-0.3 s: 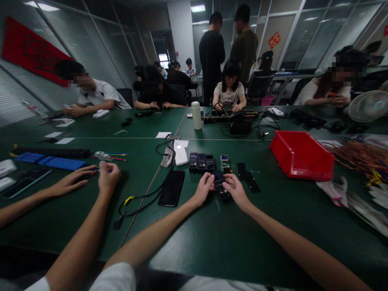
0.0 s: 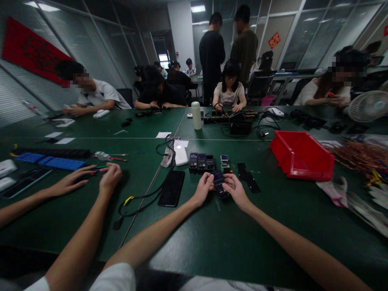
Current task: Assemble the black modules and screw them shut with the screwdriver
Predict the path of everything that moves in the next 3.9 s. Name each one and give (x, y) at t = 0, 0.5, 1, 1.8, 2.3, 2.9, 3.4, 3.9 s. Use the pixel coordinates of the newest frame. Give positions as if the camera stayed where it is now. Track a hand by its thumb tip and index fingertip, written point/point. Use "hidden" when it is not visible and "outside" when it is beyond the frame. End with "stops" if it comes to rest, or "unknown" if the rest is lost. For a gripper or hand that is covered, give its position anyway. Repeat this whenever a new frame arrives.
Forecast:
left hand: (213, 176)/(212, 180) (215, 178)/(216, 177) (220, 183)/(217, 175) (221, 184)/(217, 174) (221, 185)/(217, 172) (224, 189)/(220, 174) (222, 185)/(221, 177) (218, 180)/(221, 177)
right hand: (224, 185)/(225, 177) (225, 184)/(229, 177) (225, 183)/(227, 174) (221, 187)/(225, 178) (223, 187)/(226, 174) (227, 182)/(227, 173) (231, 181)/(229, 173) (232, 179)/(228, 175)

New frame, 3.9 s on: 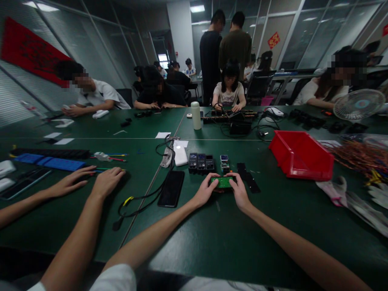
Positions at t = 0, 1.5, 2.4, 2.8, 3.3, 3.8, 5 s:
left hand: (218, 180)/(220, 177) (224, 190)/(220, 177) (218, 181)/(221, 179) (218, 181)/(221, 178) (225, 193)/(221, 179) (225, 194)/(221, 180) (215, 184)/(217, 178)
right hand: (231, 179)/(228, 175) (231, 178)/(227, 177) (231, 179)/(227, 177) (231, 179)/(227, 177) (231, 180)/(227, 177) (231, 181)/(226, 178) (236, 168)/(236, 168)

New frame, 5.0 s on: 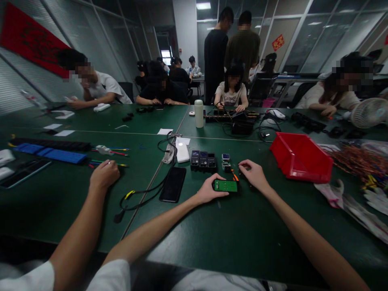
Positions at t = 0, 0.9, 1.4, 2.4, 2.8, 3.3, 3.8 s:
orange and black screwdriver: (235, 175) (249, 165) (240, 167) (234, 179) stops
left hand: (220, 181)/(221, 174) (230, 196)/(226, 183) (229, 192)/(226, 179) (229, 194)/(227, 182) (231, 198)/(229, 184) stops
right hand: (240, 167)/(239, 166) (248, 165)/(249, 164) (245, 166)/(244, 165) (235, 181)/(232, 178) (245, 175)/(247, 167) (242, 174)/(245, 171) (249, 168)/(247, 164)

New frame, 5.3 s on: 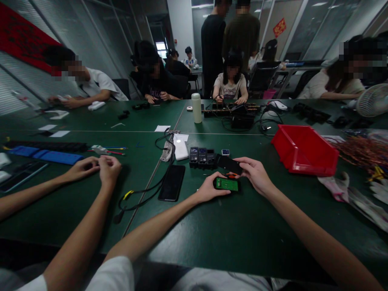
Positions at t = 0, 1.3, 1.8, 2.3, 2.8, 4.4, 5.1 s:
black module housing with green circuit board: (227, 184) (223, 179) (223, 180) (223, 180) (223, 178) (219, 178) (216, 180)
flat black cover plate: (230, 165) (224, 176) (223, 177) (224, 177) (222, 176) (219, 176) hidden
left hand: (231, 193)/(227, 180) (226, 182)/(222, 172) (225, 183)/(222, 173) (225, 183)/(222, 172) (225, 183)/(222, 172) (216, 172)/(217, 164) (221, 179)/(216, 166)
right hand: (239, 164)/(234, 161) (230, 182)/(225, 172) (230, 182)/(225, 175) (231, 182)/(227, 175) (231, 183)/(232, 178) (230, 181)/(225, 177) (221, 196)/(223, 174)

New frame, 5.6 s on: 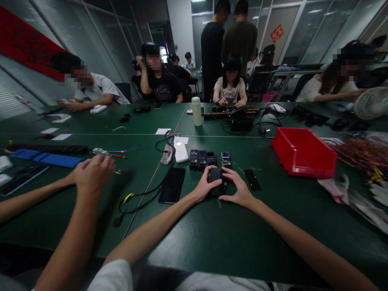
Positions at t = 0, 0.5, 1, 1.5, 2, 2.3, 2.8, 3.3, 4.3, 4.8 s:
orange and black screwdriver: hidden hidden hidden hidden hidden (232, 182) (236, 187) (235, 193) (233, 193) (238, 185)
right hand: (222, 199)/(223, 174) (221, 200)/(220, 176) (223, 195)/(219, 177) (228, 183)/(221, 177) (229, 182)/(225, 177) (230, 184)/(227, 180) (234, 184)/(231, 181) (233, 187)/(230, 183) (232, 188)/(229, 184) (235, 181)/(233, 179)

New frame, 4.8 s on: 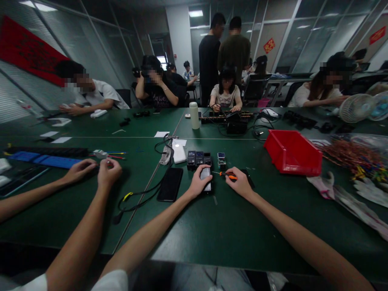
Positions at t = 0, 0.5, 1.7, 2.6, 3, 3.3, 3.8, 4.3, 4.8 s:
orange and black screwdriver: (227, 175) (235, 171) stops
right hand: (228, 177)/(226, 174) (235, 172)/(233, 169) (233, 172)/(233, 170) (236, 169)/(236, 168) (236, 168)/(235, 168) (235, 168)/(235, 168) stops

